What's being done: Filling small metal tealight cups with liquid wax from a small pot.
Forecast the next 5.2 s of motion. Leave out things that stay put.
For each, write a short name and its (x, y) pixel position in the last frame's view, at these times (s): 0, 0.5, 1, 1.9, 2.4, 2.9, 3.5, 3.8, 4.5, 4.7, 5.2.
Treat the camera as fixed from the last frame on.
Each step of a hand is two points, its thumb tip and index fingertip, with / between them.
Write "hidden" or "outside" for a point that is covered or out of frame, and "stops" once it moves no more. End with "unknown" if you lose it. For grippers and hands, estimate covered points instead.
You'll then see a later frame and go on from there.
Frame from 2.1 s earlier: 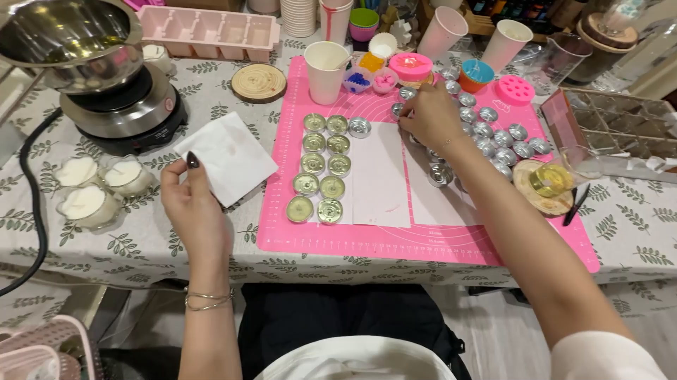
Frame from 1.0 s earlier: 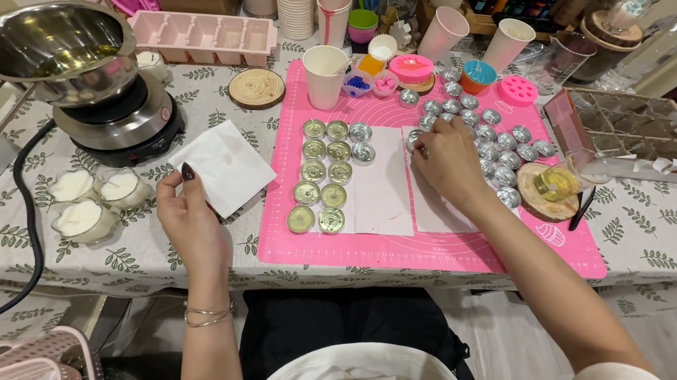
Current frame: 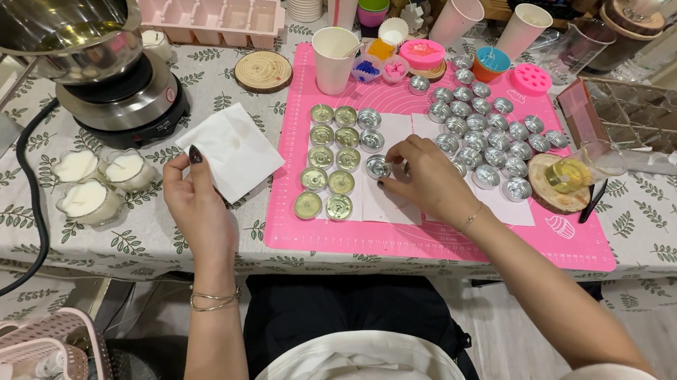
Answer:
white paper napkin: (232, 151) (233, 150) (231, 150) (230, 149) (229, 151) (232, 150) (235, 151) (238, 152) (245, 155) stops
small glass pouring beaker: (581, 168) (581, 168) (581, 168) (581, 168) (581, 168) (581, 168) (581, 168) (581, 168) (576, 168) (575, 156) (432, 130)
metal tealight cup: (456, 168) (456, 168) (457, 172) (366, 183) stops
metal tealight cup: (446, 145) (446, 145) (446, 145) (446, 145) (438, 152) (366, 208) stops
left hand: (195, 154)/(199, 157) (194, 153)/(200, 156) (194, 155)/(197, 156) (192, 154)/(196, 155) (192, 154)/(197, 155) (194, 156)/(198, 156) (200, 153)/(201, 155) (203, 154)/(202, 157) (213, 152)/(212, 154) (209, 153)/(208, 153) (208, 153)/(213, 154)
right hand: (387, 182)/(391, 163) (383, 178)/(392, 166) (448, 183)/(455, 168) (381, 201)/(377, 188) (441, 168)/(441, 157) (374, 229)/(371, 219) (472, 164)/(478, 147) (575, 191)/(626, 179) (581, 172)/(599, 157) (582, 158)/(601, 140) (434, 129)/(444, 103)

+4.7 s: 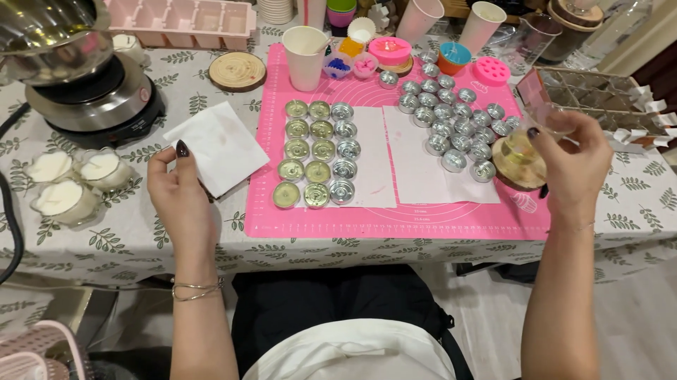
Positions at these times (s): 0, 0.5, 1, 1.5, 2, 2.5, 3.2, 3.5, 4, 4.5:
small glass pouring beaker: (532, 135) (400, 118) (381, 110) (378, 107) (376, 108) (376, 108) (377, 107) (376, 107) (378, 105) (379, 127)
right hand: (538, 136)/(553, 119) (401, 117)/(409, 91) (370, 108)/(381, 83) (369, 111)/(378, 82) (366, 112)/(377, 84) (370, 112)/(376, 83) (368, 112)/(377, 86) (368, 110)/(379, 88) (372, 106)/(380, 85) (372, 135)/(377, 106)

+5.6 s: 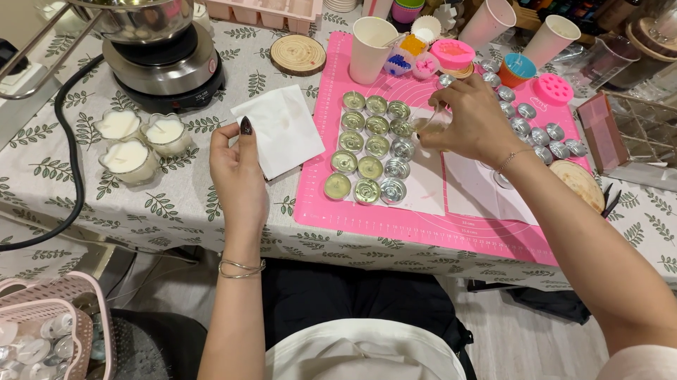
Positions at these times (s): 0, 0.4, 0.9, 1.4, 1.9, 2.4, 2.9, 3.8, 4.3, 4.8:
right hand: (428, 137)/(436, 105) (426, 139)/(434, 105) (424, 134)/(435, 105) (429, 125)/(441, 99) (431, 154)/(440, 121) (429, 159)/(437, 115) (431, 154)/(440, 115) (433, 153)/(440, 115) (433, 151)/(440, 113) (434, 150)/(442, 119)

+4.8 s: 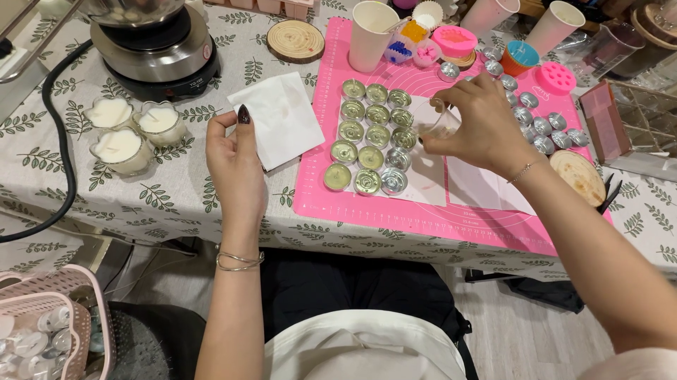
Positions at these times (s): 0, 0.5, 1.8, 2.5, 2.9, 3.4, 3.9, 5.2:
white paper napkin: (276, 119) (276, 118) (276, 119) (277, 119) (277, 118) (277, 119) (276, 118) (253, 103)
small glass pouring beaker: (438, 123) (440, 145) (439, 151) (431, 155) (430, 155) (431, 156) (431, 155) (439, 144)
left hand: (243, 116)/(247, 119) (242, 113)/(247, 116) (242, 113)/(246, 116) (243, 114)/(247, 116) (244, 115)/(247, 116) (243, 113)/(247, 117) (243, 114)/(247, 116) (220, 112)/(228, 109)
right hand: (432, 141)/(440, 108) (431, 162)/(436, 126) (432, 173)/(436, 134) (426, 176)/(428, 132) (425, 175)/(428, 132) (424, 176)/(430, 134) (424, 176)/(430, 133) (437, 164)/(442, 130)

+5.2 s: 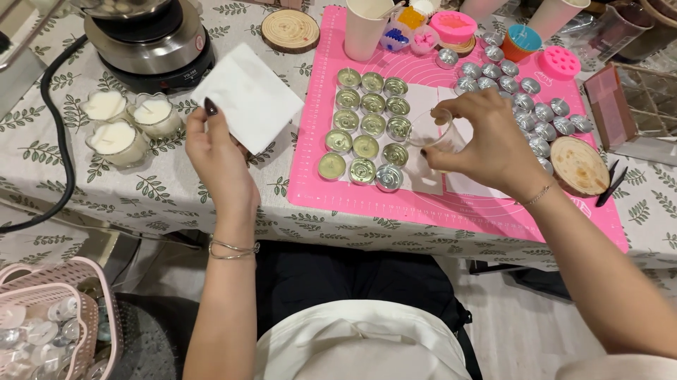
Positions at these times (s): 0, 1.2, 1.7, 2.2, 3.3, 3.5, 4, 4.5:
white paper napkin: (248, 97) (263, 95) (250, 96) (254, 98) stops
small glass pouring beaker: (437, 136) (604, 155) (608, 150) stops
left hand: (214, 107)/(223, 104) (228, 108)/(239, 94) (219, 108)/(220, 101) (221, 108)/(226, 105) stops
right hand: (434, 156)/(439, 121) (610, 155)/(631, 145) (466, 166)/(465, 150) (411, 158)/(407, 149) (412, 151)/(410, 143) (410, 150)/(407, 141) (408, 147)/(404, 138) (400, 196)/(415, 164)

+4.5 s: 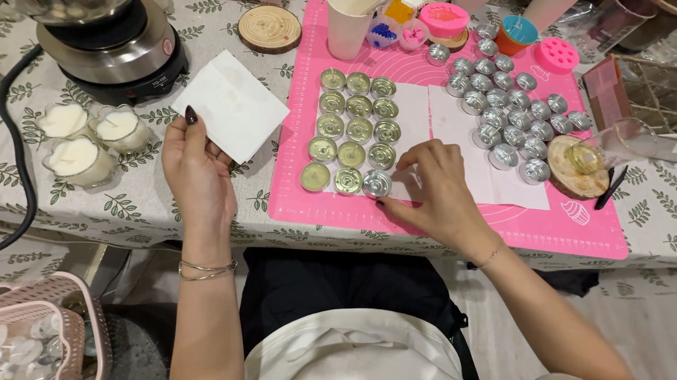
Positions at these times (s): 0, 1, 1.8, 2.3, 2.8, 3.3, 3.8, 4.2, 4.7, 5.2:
small glass pouring beaker: (605, 149) (606, 149) (442, 162) (414, 163) (409, 167) (405, 169) stops
right hand: (386, 203)/(402, 169) (613, 159)/(644, 128) (442, 175)/(447, 138) (413, 189)/(408, 138) (405, 193)/(400, 139) stops

